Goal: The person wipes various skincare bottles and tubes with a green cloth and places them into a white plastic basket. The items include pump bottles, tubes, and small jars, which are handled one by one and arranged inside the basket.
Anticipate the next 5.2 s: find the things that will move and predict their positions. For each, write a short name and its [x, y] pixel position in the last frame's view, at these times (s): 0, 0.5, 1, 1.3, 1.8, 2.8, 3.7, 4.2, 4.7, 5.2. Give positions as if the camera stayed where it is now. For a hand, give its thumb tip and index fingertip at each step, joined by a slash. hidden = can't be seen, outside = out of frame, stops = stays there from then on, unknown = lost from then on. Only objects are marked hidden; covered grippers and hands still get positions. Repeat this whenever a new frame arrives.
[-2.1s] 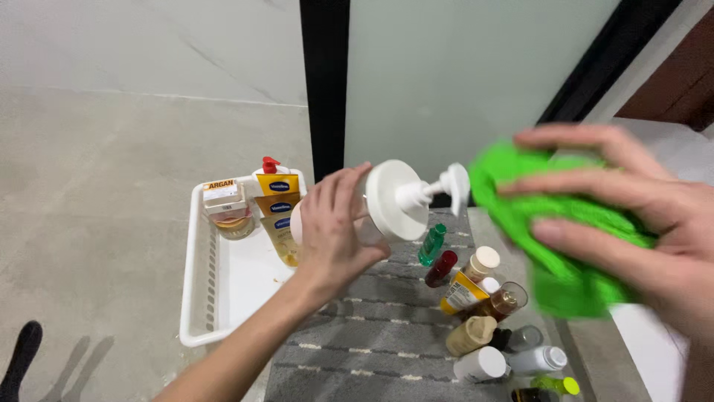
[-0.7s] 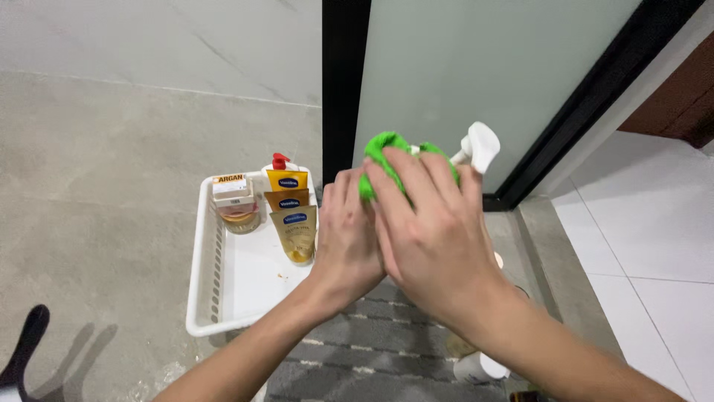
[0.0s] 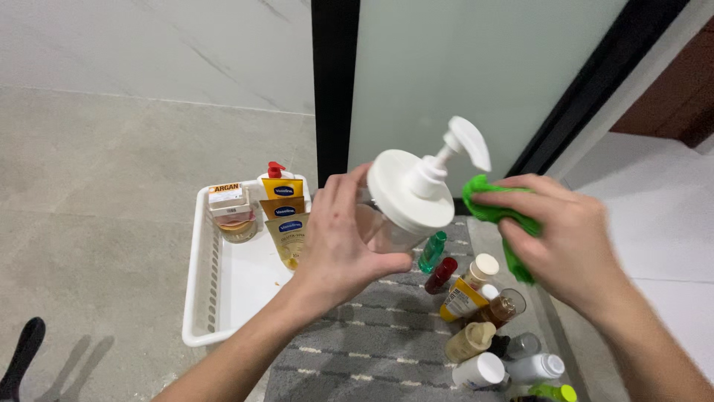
clear pump bottle with pink liquid: [385, 218] [391, 214] [381, 214] [381, 232] [372, 210] [439, 234] [290, 262] [295, 269] stops
green cloth: [500, 218] [436, 213] [499, 282] [526, 214] [407, 268] [447, 310] [431, 310] [418, 318] [372, 360] [616, 217]
left hand: [407, 262]/[364, 167] [413, 256]/[411, 153] [403, 237]/[357, 126] [381, 220]/[378, 166] [381, 207]/[357, 153] [469, 268]/[400, 186] [303, 285]/[263, 247] [303, 292]/[268, 254] [284, 265]/[242, 199] [456, 283]/[469, 259]
right hand: [494, 214]/[474, 201] [426, 227]/[421, 196] [475, 259]/[463, 251] [519, 180]/[505, 171] [437, 236]/[414, 253] [468, 264]/[439, 258] [445, 276]/[436, 283] [427, 280]/[419, 288] [375, 316]/[365, 328] [615, 183]/[601, 195]

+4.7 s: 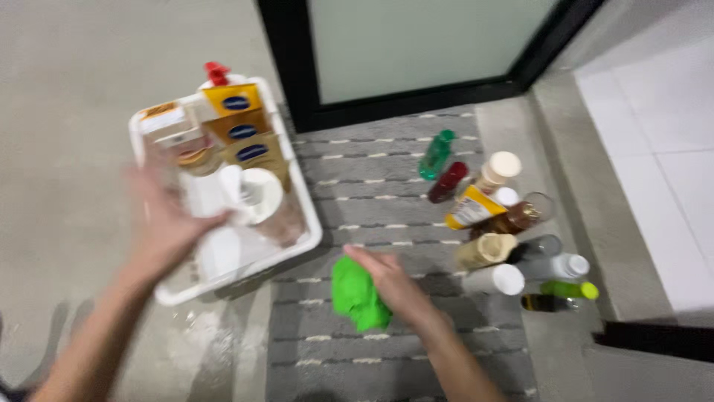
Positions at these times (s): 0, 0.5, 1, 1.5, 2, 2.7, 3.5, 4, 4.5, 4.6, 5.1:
green cloth: [359, 293] [666, 89] outside [659, 126] [496, 198] [492, 224] [541, 224] [566, 225] [607, 181] [611, 170] [634, 149]
cream bottle with pink label: [494, 173] [494, 173] [480, 168] [460, 190] [469, 235] [419, 220] [167, 225] [168, 190] [164, 180] stops
small translucent teal bottle: [436, 154] [436, 154] [436, 154] [436, 154] [436, 154] [436, 154] [436, 154] [436, 154] [436, 154] [436, 154] [417, 141]
left hand: [234, 212]/[150, 135] [447, 200]/[461, 169] [478, 178]/[483, 138] [463, 175]/[441, 133] [483, 248]/[467, 209] [397, 217]/[376, 181] [161, 220]/[136, 198] [157, 181]/[132, 157] [243, 121]/[219, 101] [323, 133]/[318, 104] [423, 136]/[414, 118]
right hand: [356, 249]/[348, 260] [679, 34]/[648, 57] outside [695, 106]/[642, 102] [490, 203]/[498, 174] [489, 210]/[471, 199] [524, 218]/[516, 212] [547, 218]/[541, 223] [590, 169]/[573, 168] [599, 159]/[576, 157] [641, 130]/[608, 117]

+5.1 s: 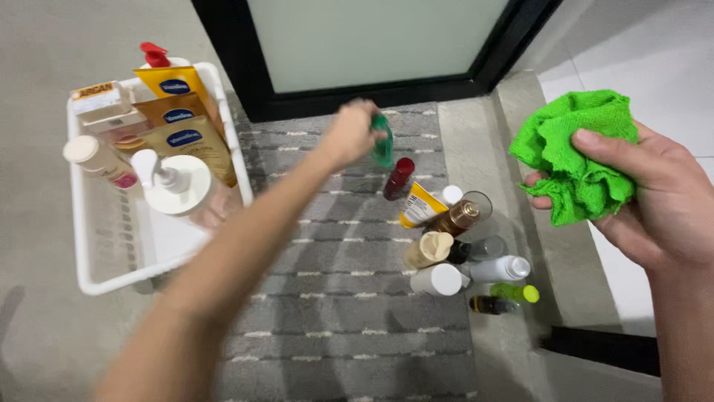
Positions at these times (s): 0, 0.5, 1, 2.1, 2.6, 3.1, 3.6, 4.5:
green cloth: [578, 154] [519, 162] [508, 167] [482, 143] [521, 145] [344, 159] [330, 253] [279, 258]
small translucent teal bottle: [380, 141] [32, 62] [121, 155] [130, 162] stops
dark red bottle: [398, 179] [398, 179] [398, 179] [405, 189] [361, 156] [174, 184] [172, 202] [158, 192]
left hand: [386, 135]/[378, 116] outside [108, 138]/[89, 130] [394, 179]/[416, 154] [358, 143]/[358, 112] [36, 102]/[123, 120] [65, 134]/[142, 147] [44, 158]/[104, 168]
right hand: [582, 133]/[553, 118] [507, 154]/[491, 155] [500, 157]/[492, 172] [483, 122]/[466, 110] [523, 128]/[501, 112] [326, 146]/[335, 133] [329, 246]/[321, 226] [275, 261]/[278, 225]

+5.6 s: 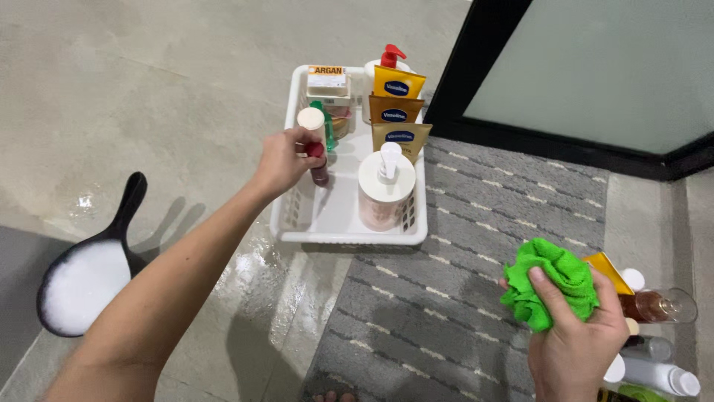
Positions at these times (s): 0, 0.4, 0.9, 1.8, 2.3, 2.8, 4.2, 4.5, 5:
green cloth: [549, 283] [561, 285] outside outside outside outside [600, 270] [572, 268] [620, 273]
lime green cologne bottle: [636, 394] [636, 394] [636, 394] [636, 394] hidden hidden [586, 197] [576, 193] [642, 183]
dark sunflower oil spray bottle: [635, 401] [635, 401] [635, 401] [635, 401] hidden hidden [531, 189] [539, 152] [589, 159]
left hand: [321, 160]/[316, 143] [309, 161]/[306, 140] [447, 98]/[450, 59] [691, 371]/outside outside outside [545, 166]/[585, 94] [570, 116]/[595, 72] [616, 111]/[655, 89]
right hand: [542, 272]/[556, 255] [554, 273]/[570, 255] outside outside outside outside [631, 247]/[615, 221] [614, 252]/[593, 226] [662, 254]/[645, 220]

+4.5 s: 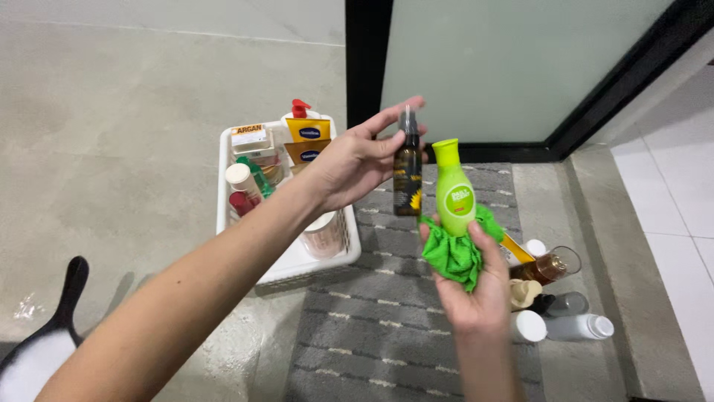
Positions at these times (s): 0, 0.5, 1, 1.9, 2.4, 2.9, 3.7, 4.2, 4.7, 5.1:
green cloth: [457, 248] [485, 242] [477, 239] [488, 238] [465, 255] [448, 260] [450, 265] [486, 263] outside [688, 292]
lime green cologne bottle: [453, 190] [488, 172] [474, 174] [371, 124] [254, 215] [260, 231] stops
dark sunflower oil spray bottle: [407, 165] [439, 162] [427, 168] [316, 137] [249, 248] [255, 255] [275, 216] [271, 216] hidden hidden
white Milcu powder bottle: [527, 327] [527, 327] [527, 327] [527, 327] [527, 327] [527, 327] [527, 327] [527, 327] [527, 327] [522, 312]
left hand: [403, 136]/[419, 103] [429, 127]/[455, 108] [444, 104]/[462, 125] [355, 106]/[353, 112] [252, 218]/[245, 209] [249, 234]/[243, 225] [264, 205]/[272, 203] [264, 193]/[265, 195] [375, 222]/[388, 198] [516, 326]/[552, 322]
right hand: [476, 227]/[465, 212] [502, 219]/[493, 198] [488, 220]/[478, 198] [470, 230]/[481, 213] [453, 247]/[459, 232] [434, 252]/[441, 236] [438, 256]/[444, 243] [475, 253]/[484, 239] outside [691, 273]/[694, 257]

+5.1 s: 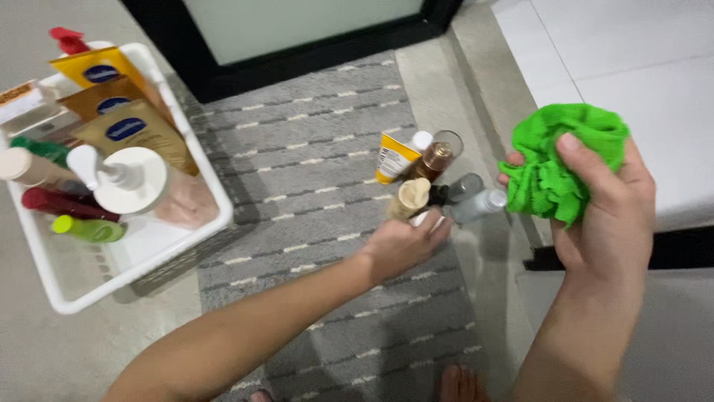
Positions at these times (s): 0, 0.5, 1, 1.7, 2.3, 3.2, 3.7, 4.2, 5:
green cloth: [561, 162] [429, 191] [320, 197] [316, 202] [320, 201] [313, 173] [354, 193] [347, 196] [601, 130]
white Milcu powder bottle: [424, 221] [314, 217] [180, 148] [223, 122] [222, 128] [235, 193] [2, 222] [90, 254] hidden
left hand: [420, 238]/[453, 222] [306, 227]/[307, 177] [159, 160]/[168, 32] [135, 27]/[142, 16] [257, 146]/[242, 89] [241, 225]/[259, 140] [4, 215]/outside [102, 268]/[92, 234] [166, 238]/[142, 218]
right hand: [563, 139]/[565, 118] [416, 195]/[416, 164] [326, 180]/[313, 145] [317, 183]/[306, 151] [321, 189]/[320, 152] [284, 178]/[273, 129] [342, 179]/[340, 164] [333, 179]/[334, 167] [653, 134]/[599, 115]

